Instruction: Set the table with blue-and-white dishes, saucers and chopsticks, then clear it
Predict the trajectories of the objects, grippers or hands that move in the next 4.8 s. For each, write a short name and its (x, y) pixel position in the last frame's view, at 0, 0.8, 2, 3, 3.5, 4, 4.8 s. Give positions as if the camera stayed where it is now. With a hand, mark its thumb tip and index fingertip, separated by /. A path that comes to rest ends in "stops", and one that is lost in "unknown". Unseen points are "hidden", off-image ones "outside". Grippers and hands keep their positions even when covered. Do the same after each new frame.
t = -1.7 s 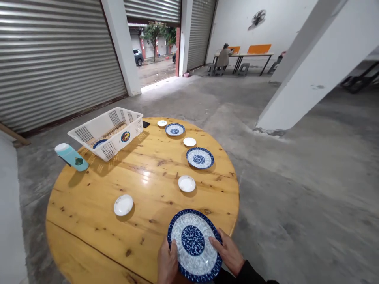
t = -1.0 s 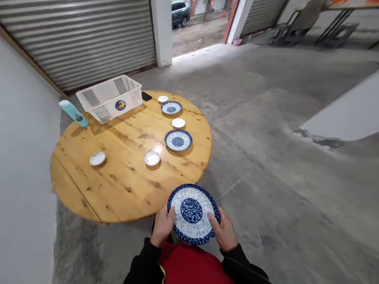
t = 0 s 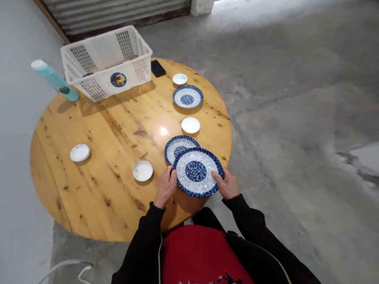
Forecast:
blue-and-white patterned plate: (197, 172) (186, 154) (183, 155) (274, 150) (285, 124) (243, 95) (195, 90)
left hand: (174, 170)/(176, 175) (169, 161)/(171, 162) (169, 159)/(169, 162) (253, 154)/(250, 154) (267, 129)/(263, 130) (231, 104)/(229, 107) (191, 98)/(189, 100)
right hand: (213, 171)/(213, 172) (200, 149)/(200, 150) (196, 152)/(196, 153) (293, 143)/(285, 148) (301, 117)/(291, 123) (252, 87)/(251, 93) (198, 81)/(197, 86)

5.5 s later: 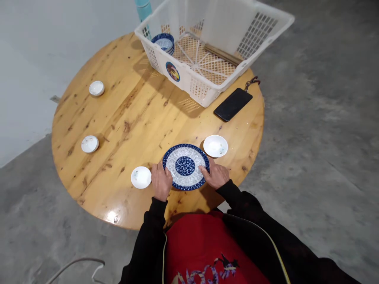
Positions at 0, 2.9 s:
blue-and-white patterned plate: (185, 166) (271, 206)
left hand: (164, 168)/(166, 165) (253, 203)/(236, 187)
right hand: (198, 165)/(205, 160) (312, 214)/(283, 196)

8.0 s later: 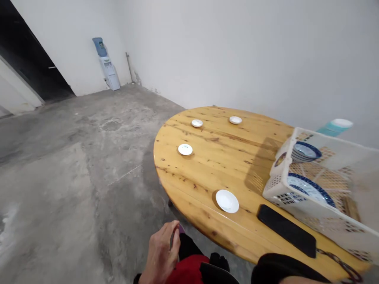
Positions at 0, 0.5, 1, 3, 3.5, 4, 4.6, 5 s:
small white saucer: (236, 120) (236, 120) (236, 120) (236, 120) (236, 120) (238, 118) (201, 122) (200, 124)
left hand: (176, 231)/(183, 226) (137, 182)/(141, 180) unknown

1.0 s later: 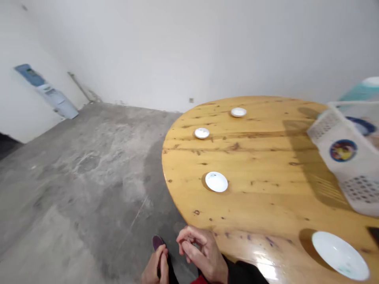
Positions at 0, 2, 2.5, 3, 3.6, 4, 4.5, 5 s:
small white saucer: (239, 112) (239, 112) (239, 112) (241, 110) (206, 130) (206, 133) (205, 135) (204, 136)
right hand: (180, 241)/(177, 246) (179, 143)/(176, 149) unknown

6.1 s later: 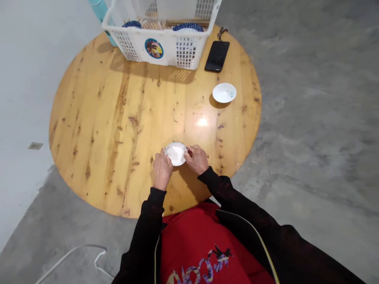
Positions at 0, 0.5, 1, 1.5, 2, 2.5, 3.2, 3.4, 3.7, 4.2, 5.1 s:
small white saucer: (176, 154) (176, 153) (173, 154) (194, 190) (236, 196) (335, 197) (294, 108) (269, 94) (249, 82) (231, 81) (229, 82)
left hand: (166, 156)/(164, 149) (166, 155)/(164, 148) (166, 154)/(168, 154) (185, 186)/(186, 186) (223, 189)/(221, 189) (317, 189)/(309, 196) (281, 110)/(277, 116) (256, 99)/(253, 103) (237, 90)/(234, 92) (223, 89)/(217, 93) (219, 90)/(211, 94)
right hand: (186, 152)/(184, 151) (185, 153)/(185, 153) (182, 154)/(183, 157) (199, 187)/(198, 189) (242, 191)/(231, 186) (332, 189)/(308, 185) (293, 108)/(280, 111) (270, 93)/(263, 99) (253, 80)/(243, 84) (233, 82)/(225, 84) (230, 80)/(223, 81)

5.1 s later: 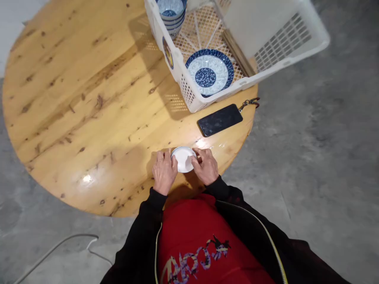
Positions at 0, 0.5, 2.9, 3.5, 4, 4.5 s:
small white saucer: (184, 159) (185, 159) (205, 176) (220, 179) (303, 155) (343, 129)
left hand: (173, 156)/(170, 150) (172, 156)/(173, 151) (201, 176)/(192, 168) (217, 175)/(210, 170) (312, 152)/(295, 154) outside/(345, 127)
right hand: (192, 157)/(192, 149) (194, 157)/(193, 154) (215, 172)/(211, 170) (229, 173)/(226, 172) (311, 147)/(293, 147) (343, 118)/(316, 123)

